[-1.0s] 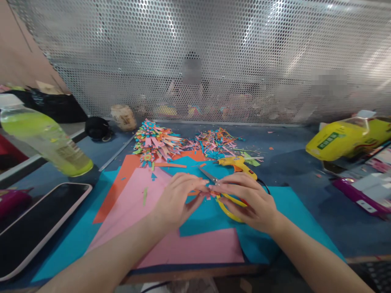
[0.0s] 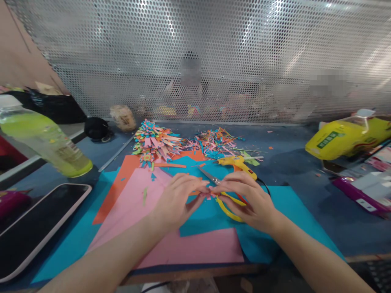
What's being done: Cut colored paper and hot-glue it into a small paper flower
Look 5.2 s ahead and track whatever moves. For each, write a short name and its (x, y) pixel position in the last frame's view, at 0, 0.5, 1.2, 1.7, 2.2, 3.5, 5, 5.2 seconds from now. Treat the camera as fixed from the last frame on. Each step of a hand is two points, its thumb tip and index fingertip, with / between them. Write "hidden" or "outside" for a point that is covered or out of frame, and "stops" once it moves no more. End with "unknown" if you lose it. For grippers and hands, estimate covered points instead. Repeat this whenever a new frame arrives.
left hand: (204, 194)/(208, 191) (204, 193)/(208, 189) (204, 195)/(209, 193) (204, 195)/(209, 191) (204, 194)/(209, 189) (211, 192)/(204, 175) (202, 202)/(212, 203) (199, 201)/(212, 200)
right hand: (224, 199)/(219, 187) (227, 199)/(220, 186) (225, 197)/(219, 186) (225, 198)/(219, 190) (228, 197)/(219, 187) (229, 178)/(224, 178) (216, 195)/(215, 208) (219, 187)/(215, 200)

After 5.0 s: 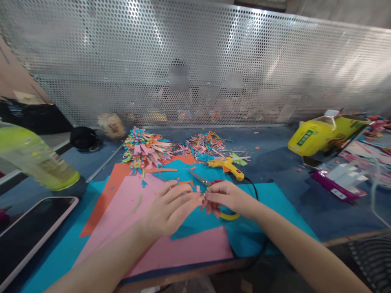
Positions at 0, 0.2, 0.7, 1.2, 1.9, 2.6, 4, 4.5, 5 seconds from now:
left hand: (190, 203)/(199, 203) (188, 203)/(199, 200) (190, 199)/(199, 192) (193, 198)/(199, 194) (199, 197)/(196, 176) (201, 202)/(195, 171) (193, 209)/(204, 212) (193, 209)/(203, 215) (196, 214)/(199, 218)
right hand: (203, 196)/(203, 208) (206, 188)/(204, 200) (212, 193)/(200, 191) (213, 194)/(202, 192) (212, 195)/(206, 196) (214, 196)/(207, 199) (204, 198)/(216, 210) (207, 204)/(218, 211) (207, 203)/(217, 210)

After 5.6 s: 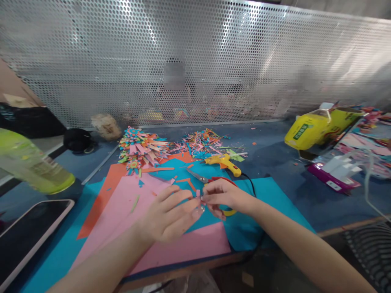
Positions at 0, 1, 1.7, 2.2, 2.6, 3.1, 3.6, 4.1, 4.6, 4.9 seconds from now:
small pink paper flower: (200, 198) (192, 186) (196, 192) (195, 188) (196, 190) (196, 193) (195, 195) (194, 195) (197, 189) (201, 181)
left hand: (191, 211)/(197, 213) (193, 187)/(183, 164) (198, 191)/(192, 174) (189, 180)/(189, 167) (193, 187)/(188, 165) (194, 192)/(187, 165) (194, 193)/(189, 168) (195, 194)/(189, 173) (177, 175)/(176, 164) (168, 165)/(163, 156)
right hand: (200, 199)/(211, 207) (202, 184)/(200, 188) (201, 186)/(199, 190) (197, 192)/(200, 194) (199, 194)/(203, 194) (198, 198)/(203, 197) (199, 197)/(198, 191) (202, 192)/(198, 189) (203, 188)/(200, 180) (207, 182)/(203, 174)

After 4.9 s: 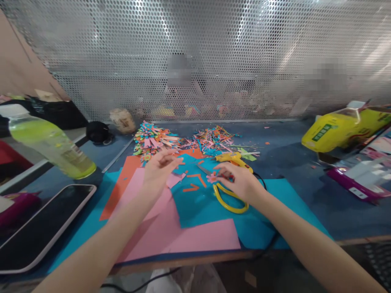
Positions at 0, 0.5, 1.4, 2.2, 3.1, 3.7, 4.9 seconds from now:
small pink paper flower: (212, 177) (206, 192) (208, 203) stops
yellow hot glue gun: (234, 160) (234, 160) (231, 158) (233, 144) (221, 147) (221, 148) (234, 158)
short orange paper strip: (195, 186) (195, 186) (196, 187) (190, 174) (192, 171) (194, 171) (197, 173)
left hand: (182, 159)/(177, 150) (194, 175)/(196, 170) (196, 188)/(205, 182) (194, 173)/(193, 168) (192, 175)/(192, 164) (194, 175)/(193, 164) (197, 177)/(196, 168)
right hand: (219, 179)/(215, 171) (215, 189)/(209, 189) (235, 162)/(234, 159) (235, 156)/(241, 146) (230, 160)/(231, 148) (231, 160)/(230, 148) (230, 164)/(238, 158)

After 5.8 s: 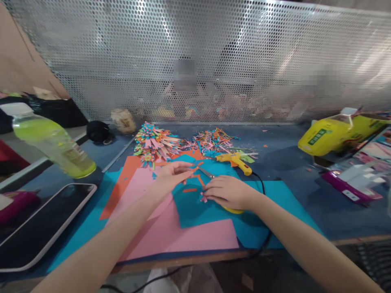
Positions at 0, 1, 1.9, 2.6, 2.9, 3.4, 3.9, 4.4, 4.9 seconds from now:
small pink paper flower: (204, 197) (208, 187) (212, 175) (213, 184) stops
short orange paper strip: (195, 169) (203, 183) (203, 178) (201, 184) (203, 184) (205, 187) (205, 186) stops
left hand: (195, 173)/(194, 166) (205, 185)/(205, 181) (202, 178)/(200, 174) (200, 182)/(204, 173) (202, 184)/(205, 177) (206, 186)/(206, 177) (207, 185)/(207, 176) (208, 184)/(209, 176) (204, 177)/(207, 174)
right hand: (210, 198)/(203, 198) (210, 179)/(210, 184) (214, 175)/(215, 175) (216, 184)/(217, 179) stops

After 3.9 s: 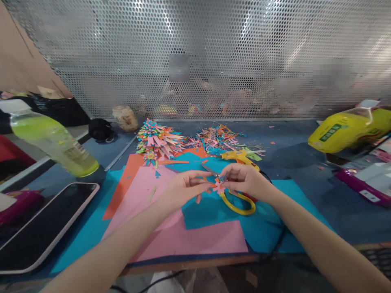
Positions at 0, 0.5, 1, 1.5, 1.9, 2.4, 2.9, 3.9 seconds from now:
short orange paper strip: (212, 186) (213, 186) (212, 183) (212, 184) (213, 184) (218, 200) (224, 200) (221, 196)
left hand: (214, 185)/(213, 175) (215, 185)/(215, 176) (210, 177)/(213, 173) (211, 178)/(215, 174) (211, 176)/(215, 173) (207, 176)/(211, 170) (217, 190)/(210, 193) (207, 194)/(221, 183)
right hand: (223, 185)/(222, 178) (222, 186)/(222, 179) (223, 183)/(223, 179) (222, 184)/(224, 179) (223, 184)/(225, 178) (226, 190)/(226, 187) (226, 186)/(223, 188) (223, 187)/(226, 182)

